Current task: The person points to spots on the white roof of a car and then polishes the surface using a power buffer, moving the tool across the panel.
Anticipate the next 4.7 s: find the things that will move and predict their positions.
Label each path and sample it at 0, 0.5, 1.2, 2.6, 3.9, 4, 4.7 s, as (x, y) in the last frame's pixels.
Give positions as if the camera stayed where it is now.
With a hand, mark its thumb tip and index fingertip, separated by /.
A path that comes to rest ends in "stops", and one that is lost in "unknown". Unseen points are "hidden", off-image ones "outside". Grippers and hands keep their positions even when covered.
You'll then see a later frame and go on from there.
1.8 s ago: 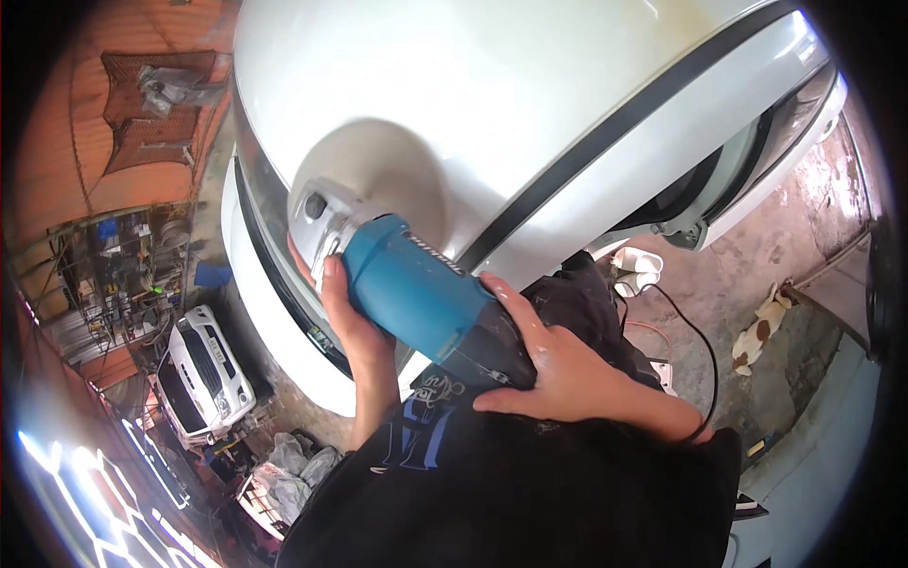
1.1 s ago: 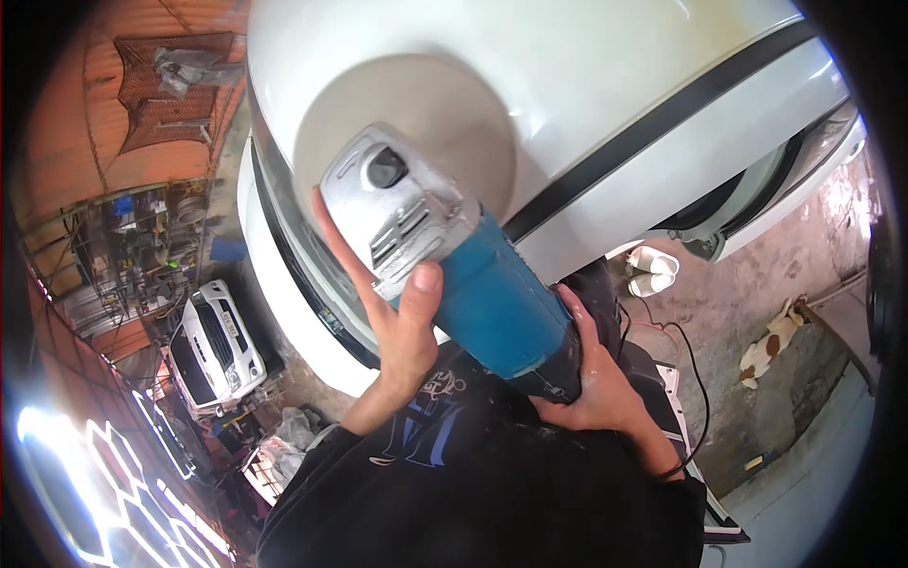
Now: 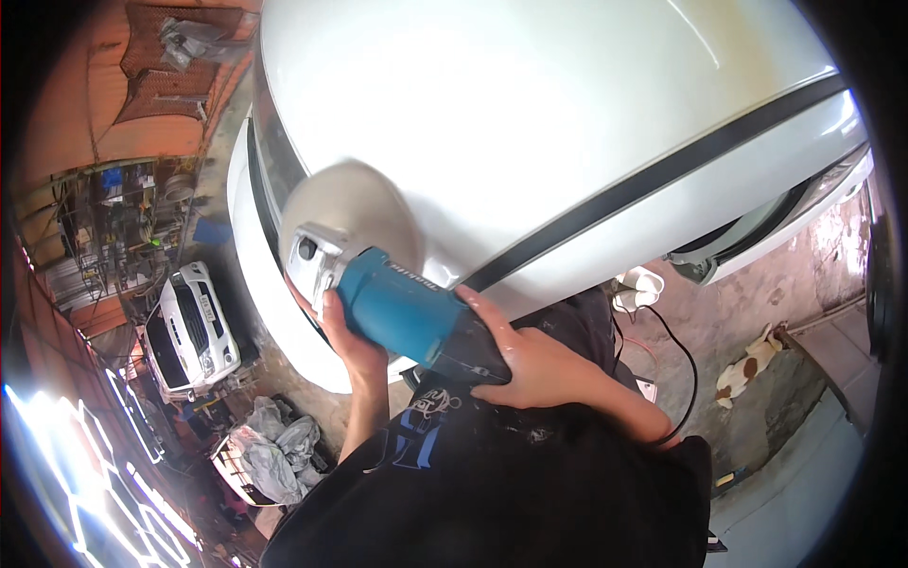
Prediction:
teal Makita power buffer: (390, 301) (505, 207) (335, 266) (292, 166) (312, 136) (381, 64) (321, 169)
left hand: (325, 293)/(298, 262) (473, 153)/(378, 108) (290, 259)/(306, 233) (251, 142)/(267, 125) (256, 105)/(288, 87) (317, 14)/(348, 6) (262, 136)/(295, 117)
right hand: (483, 389)/(471, 284) (565, 385)/(621, 260) (383, 336)/(392, 251) (310, 239)/(338, 149) (335, 247)/(376, 132) (400, 208)/(468, 83) (356, 286)/(390, 168)

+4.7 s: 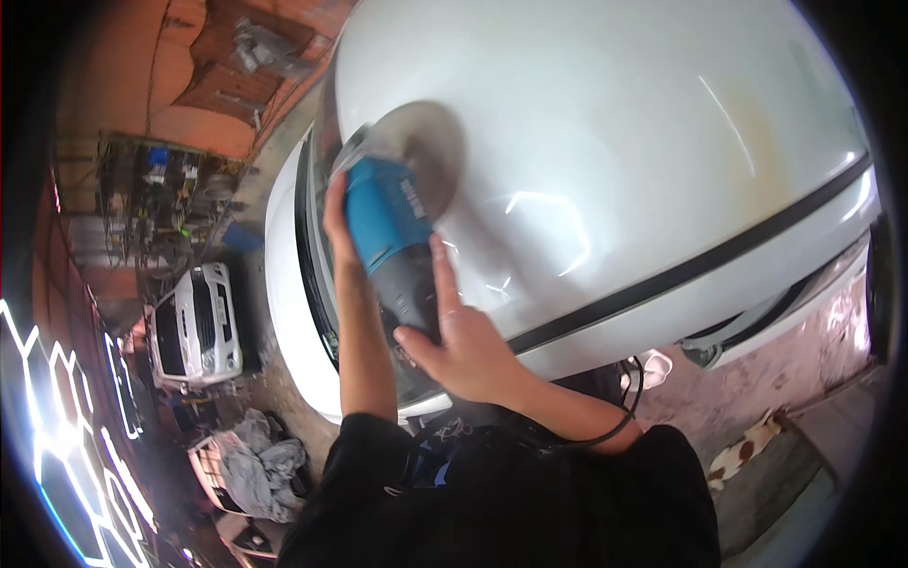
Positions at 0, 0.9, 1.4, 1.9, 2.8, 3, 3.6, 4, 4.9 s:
teal Makita power buffer: (390, 222) (450, 147) (350, 245) (449, 161) (437, 157) (422, 165) (370, 225) (361, 263) (454, 314)
left hand: (337, 174)/(368, 163) (395, 66)/(430, 69) (297, 219)/(334, 206) (371, 88)/(421, 89) (358, 94)/(401, 94) (354, 109)/(407, 107) (306, 195)/(353, 180) (303, 247)/(340, 222) (394, 275)/(395, 244)
right hand: (407, 334)/(455, 236) (448, 286)/(532, 182) (383, 354)/(409, 256) (457, 330)/(514, 205) (447, 325)/(500, 206) (433, 329)/(474, 214) (392, 348)/(413, 246) (394, 380)/(403, 282) (509, 446)/(533, 338)

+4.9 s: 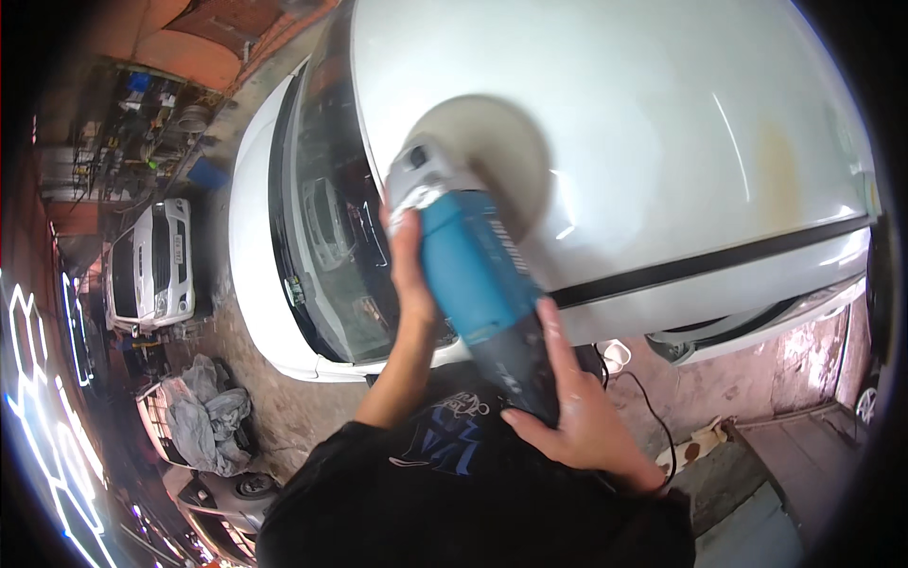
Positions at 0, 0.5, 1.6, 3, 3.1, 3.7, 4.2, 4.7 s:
teal Makita power buffer: (471, 263) (376, 243) (359, 250) (424, 25) (444, 11) (339, 79) (399, 22) (444, 30)
left hand: (406, 211)/(405, 179) (317, 200)/(336, 180) (299, 218)/(324, 195) outside outside (308, 47)/(335, 47) outside outside
right hand: (517, 415)/(557, 300) (431, 364)/(448, 250) (425, 356)/(419, 250) (419, 107)/(467, 32) (434, 90)/(485, 18) (351, 151)/(373, 75) (397, 91)/(443, 20) (427, 113)/(471, 30)

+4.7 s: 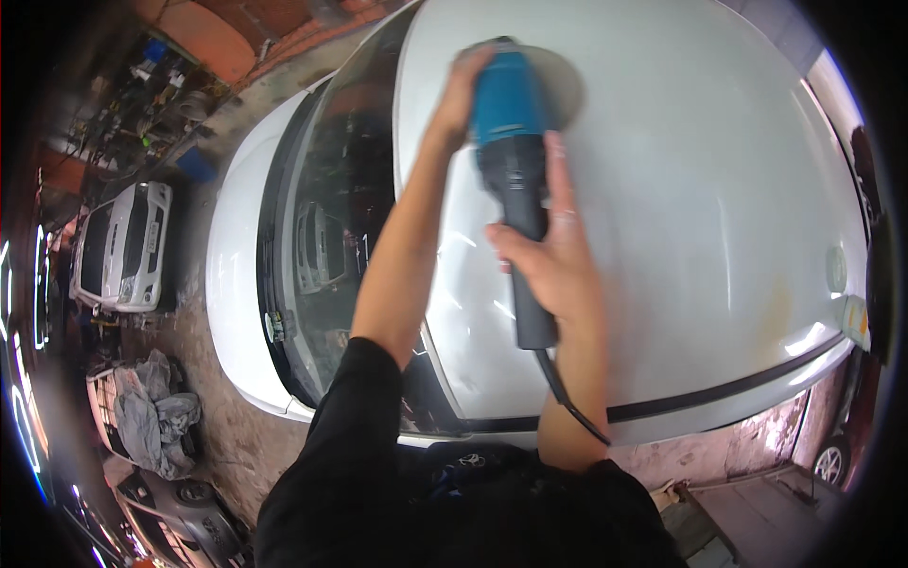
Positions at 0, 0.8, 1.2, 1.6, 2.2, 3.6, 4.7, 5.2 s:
teal Makita power buffer: (511, 125) (379, 170) (392, 178) (362, 209) (572, 197) (538, 285) (595, 325) (495, 299)
left hand: (475, 52)/(487, 52) (348, 108)/(368, 110) (363, 112)/(380, 105) (327, 150)/(353, 147) (560, 101)/(533, 87) (512, 189)/(484, 152) (586, 231)/(526, 186) (445, 221)/(444, 197)
right hand: (489, 234)/(546, 142) (380, 282)/(421, 187) (387, 290)/(431, 196) (372, 323)/(398, 227) (541, 323)/(623, 235) (514, 416)/(582, 329) (573, 476)/(641, 369) (503, 453)/(574, 335)

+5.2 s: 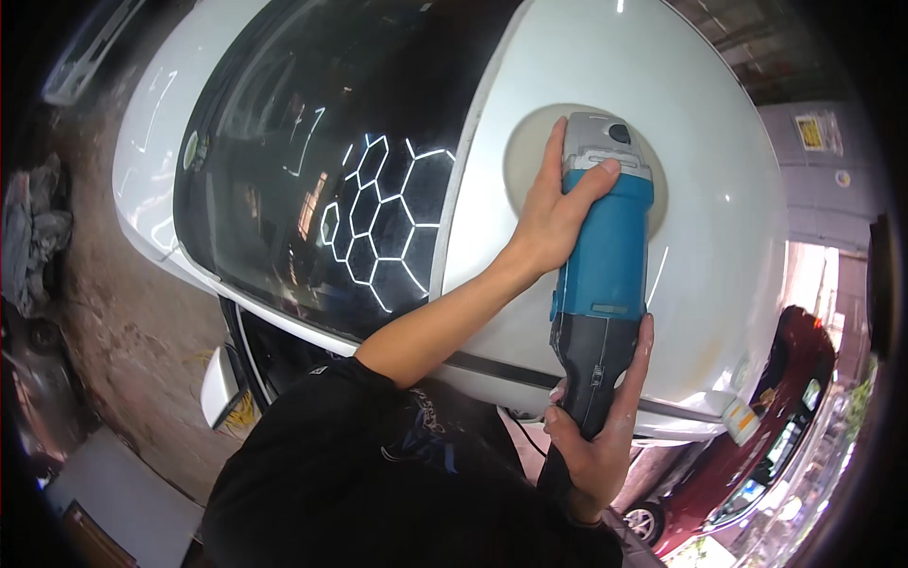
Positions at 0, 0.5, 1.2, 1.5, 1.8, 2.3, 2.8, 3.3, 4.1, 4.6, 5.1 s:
teal Makita power buffer: (604, 258) (570, 278) (581, 251) (570, 289) (592, 368) (599, 357) (603, 292) (595, 401) (595, 422) (605, 400) (616, 369)
left hand: (616, 166)/(561, 128) (565, 182)/(517, 145) (572, 152)/(527, 127) (559, 190)/(508, 157) (576, 284)/(513, 223) (572, 281)/(500, 228) (562, 202)/(500, 177) (567, 348)/(489, 281) (568, 408)/(480, 337) (574, 371)/(484, 307) (586, 336)/(489, 275)
right hand: (554, 412)/(640, 322) (528, 440)/(625, 340) (539, 429)/(643, 322) (538, 466)/(648, 359) (572, 530)/(685, 424) (601, 534)/(708, 407) (618, 497)/(735, 336) (638, 546)/(707, 438) (639, 546)/(688, 449) (657, 530)/(709, 409) (668, 517)/(729, 382)

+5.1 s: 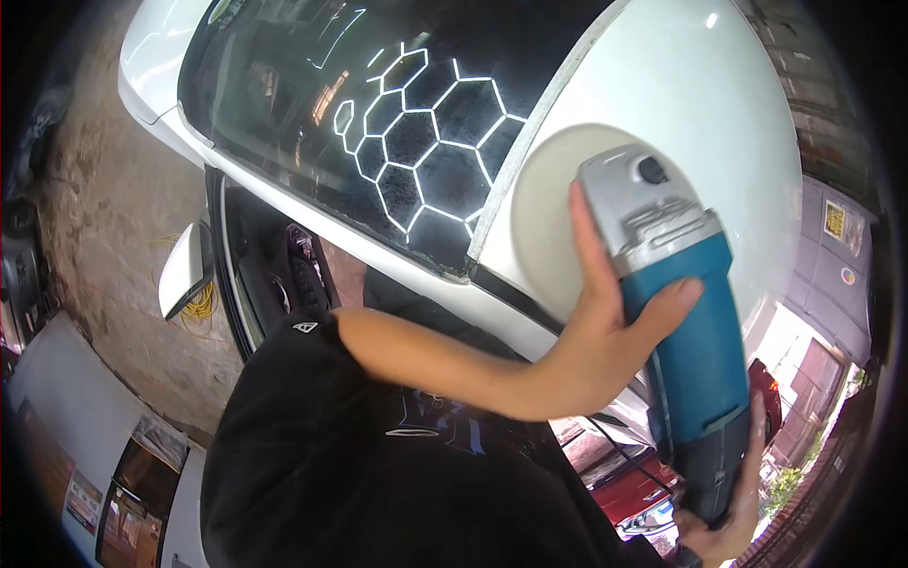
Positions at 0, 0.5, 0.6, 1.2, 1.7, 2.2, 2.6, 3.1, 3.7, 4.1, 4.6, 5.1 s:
teal Makita power buffer: (687, 338) (683, 337) (702, 304) (719, 267) (706, 308) (715, 317) (761, 193) (768, 82) (728, 247) (707, 382) (661, 357) (534, 343)
left hand: (684, 290)/(574, 193) (679, 292)/(560, 190) (696, 251)/(576, 160) (715, 196)/(594, 134) (700, 249)/(583, 157) (708, 254)/(596, 167) (744, 116)/(647, 84) (746, 22)/(667, 10) (724, 175)/(621, 114) (731, 352)/(702, 256) (697, 319)/(684, 218) (530, 273)/(477, 164)
right hand: (679, 510)/(763, 388) (695, 515)/(758, 394) (707, 499)/(775, 368) (726, 485)/(793, 350) (702, 513)/(784, 383) (699, 518)/(782, 387) (782, 403)/(824, 274) (830, 202)/(828, 135) (738, 446)/(785, 310) (647, 503)/(706, 433) (572, 451)/(648, 409) (502, 462)/(561, 386)

